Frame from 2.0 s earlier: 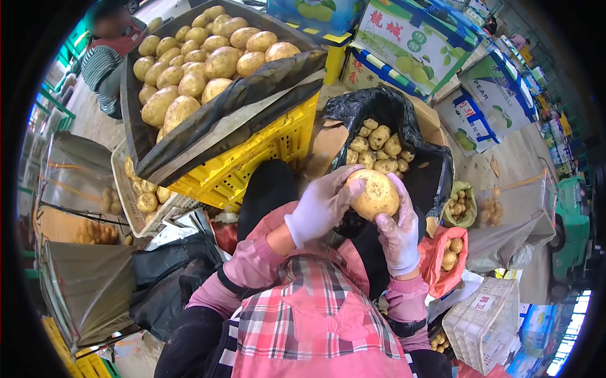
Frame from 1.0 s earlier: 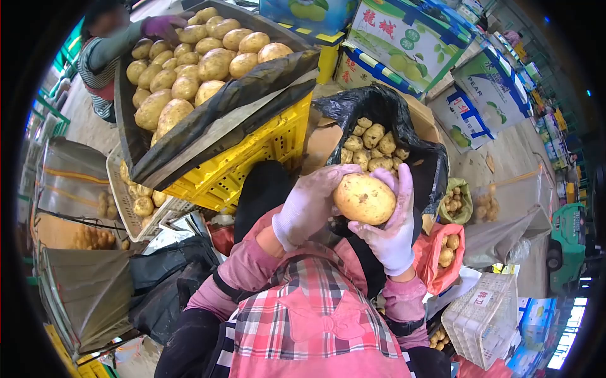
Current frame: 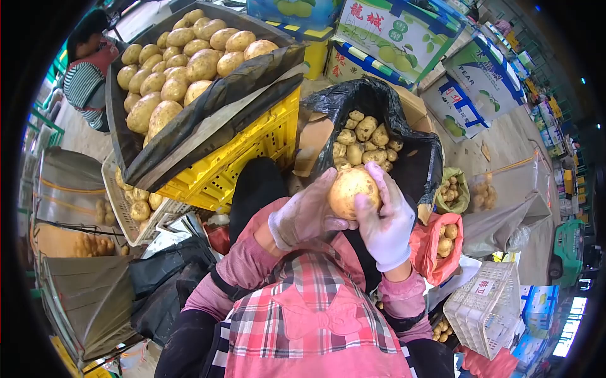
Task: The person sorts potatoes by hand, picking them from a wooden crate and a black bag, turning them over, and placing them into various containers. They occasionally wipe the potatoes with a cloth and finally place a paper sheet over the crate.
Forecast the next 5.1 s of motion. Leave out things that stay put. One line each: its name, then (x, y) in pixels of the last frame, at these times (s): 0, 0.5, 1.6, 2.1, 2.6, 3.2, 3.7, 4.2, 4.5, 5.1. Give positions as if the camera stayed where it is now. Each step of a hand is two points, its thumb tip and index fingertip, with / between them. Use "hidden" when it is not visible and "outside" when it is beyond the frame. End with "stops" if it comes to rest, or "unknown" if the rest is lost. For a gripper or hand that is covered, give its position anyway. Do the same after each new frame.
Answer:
oval yellow potato: (354, 194) (350, 198) (360, 191) (214, 69) (182, 54) hidden hidden hidden hidden hidden
long yellow potato: hidden hidden hidden hidden hidden (355, 171) (361, 166) (368, 152) (403, 96) (298, 109)
left hand: (327, 176)/(353, 182) (339, 173)/(347, 183) (343, 170)/(353, 169) (128, 129)/(118, 117) (147, 128)/(135, 120) (151, 125)/(152, 119) (146, 129)/(142, 127) (196, 120)/(189, 108) (353, 123)/(365, 127) (284, 139)/(317, 146)
right hand: (355, 198)/(373, 167) (370, 161)/(362, 164) (358, 221)/(372, 169) (204, 78)/(222, 41) (188, 43)/(181, 45) (425, 133)/(427, 136) (352, 178)/(354, 173) (363, 171)/(362, 166) (401, 120)/(386, 123) (373, 196)/(370, 189)

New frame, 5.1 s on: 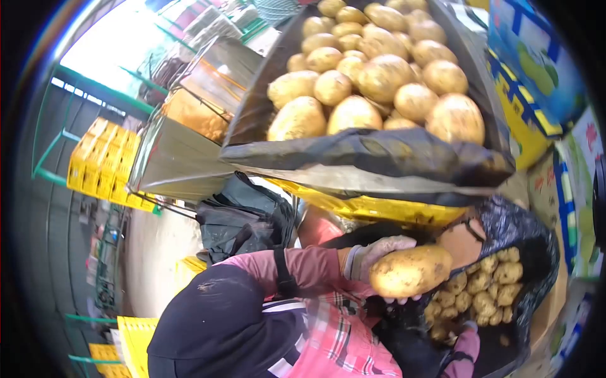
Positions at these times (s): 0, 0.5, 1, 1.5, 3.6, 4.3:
long yellow potato: (410, 271) (228, 271) (135, 229) (180, 176) hidden hidden
large tapered brownish potato: hidden (474, 343) (244, 257) (223, 169) hidden hidden
left hand: (409, 242)/(427, 280) (352, 248)/(374, 288) (226, 244)/(237, 222) (203, 182)/(222, 157) (264, 115)/(265, 106) (225, 124)/(232, 111)
right hand: (446, 329)/(454, 321) (460, 355)/(483, 322) (230, 254)/(267, 232) (257, 281)/(283, 251) outside (486, 304)/(489, 310)

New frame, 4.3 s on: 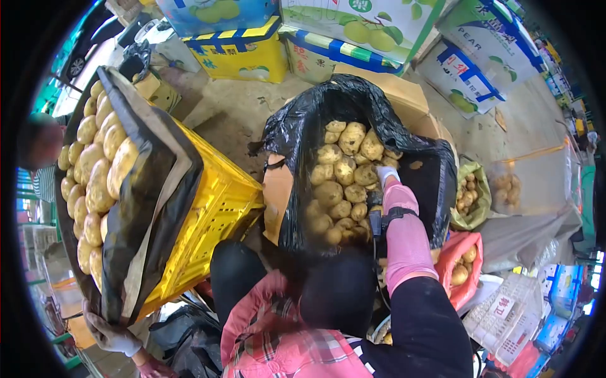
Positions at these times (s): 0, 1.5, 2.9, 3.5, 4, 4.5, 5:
long pale spotted potato: (352, 138) (264, 164) (304, 173) (199, 284) (159, 224) (171, 243) (168, 232)
oblong dirt-speckled potato: hidden hidden (360, 222) (153, 365) (127, 272) (145, 257) (145, 257)
left hand: (90, 315)/(86, 304) (261, 232)/(289, 201) (220, 237)/(281, 211) (147, 371)/(139, 355) (120, 281)/(123, 268) (132, 277)/(135, 273) (144, 268)/(139, 261)
right hand: (370, 170)/(379, 168) (363, 210)/(343, 187) (346, 198)/(342, 183) outside outside outside/(293, 366) outside/(338, 346)

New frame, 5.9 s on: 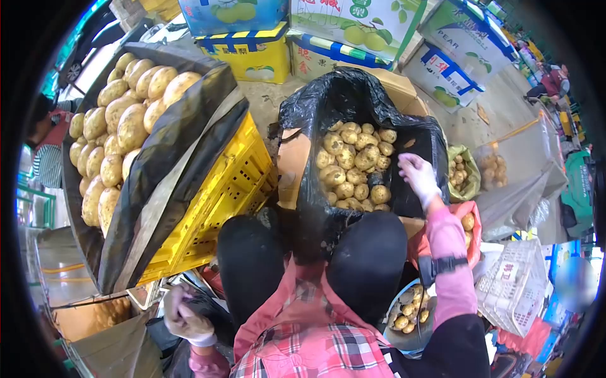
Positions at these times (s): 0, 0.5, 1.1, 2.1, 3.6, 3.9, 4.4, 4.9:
potato with dark patches: (347, 157) (337, 141) (362, 167) (295, 306) (296, 259) (296, 266) (276, 285) (267, 200)
left hand: (181, 300)/(185, 288) (311, 144)/(311, 137) (363, 186)/(334, 140) (283, 312)/(270, 292) (260, 235)/(271, 216) (255, 247)/(280, 225) (245, 240)/(266, 231) (152, 292)/(143, 282)
right hand: (401, 162)/(398, 159) (325, 146)/(335, 130) (369, 204)/(362, 136) (290, 289)/(290, 269) (290, 301)/(292, 233) (289, 295)/(315, 215) (291, 298)/(272, 254) (280, 222)/(291, 159)

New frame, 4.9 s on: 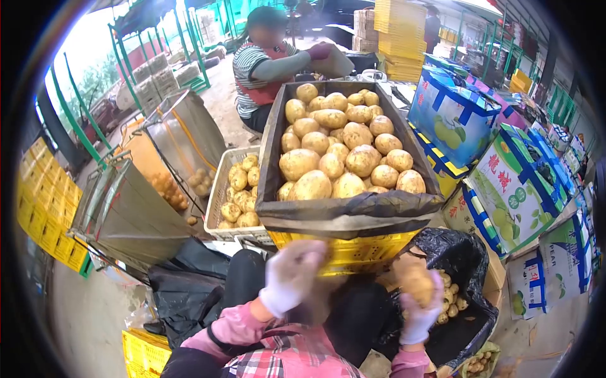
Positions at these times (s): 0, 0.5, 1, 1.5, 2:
beige cloth band: (346, 223) (346, 223) (313, 185) (328, 141) (384, 101)
black fabric crate liner: (347, 207) (347, 207) (328, 199) (298, 199) (340, 211)
left hand: (314, 256)/(316, 246) (253, 200)/(256, 201) (254, 141)/(254, 150) (239, 174)/(235, 185) (255, 204)/(253, 211)
right hand: (404, 293)/(431, 272) (443, 231)/(449, 221) (351, 221)/(358, 200) (306, 202)/(325, 184) (481, 130)/(483, 128)

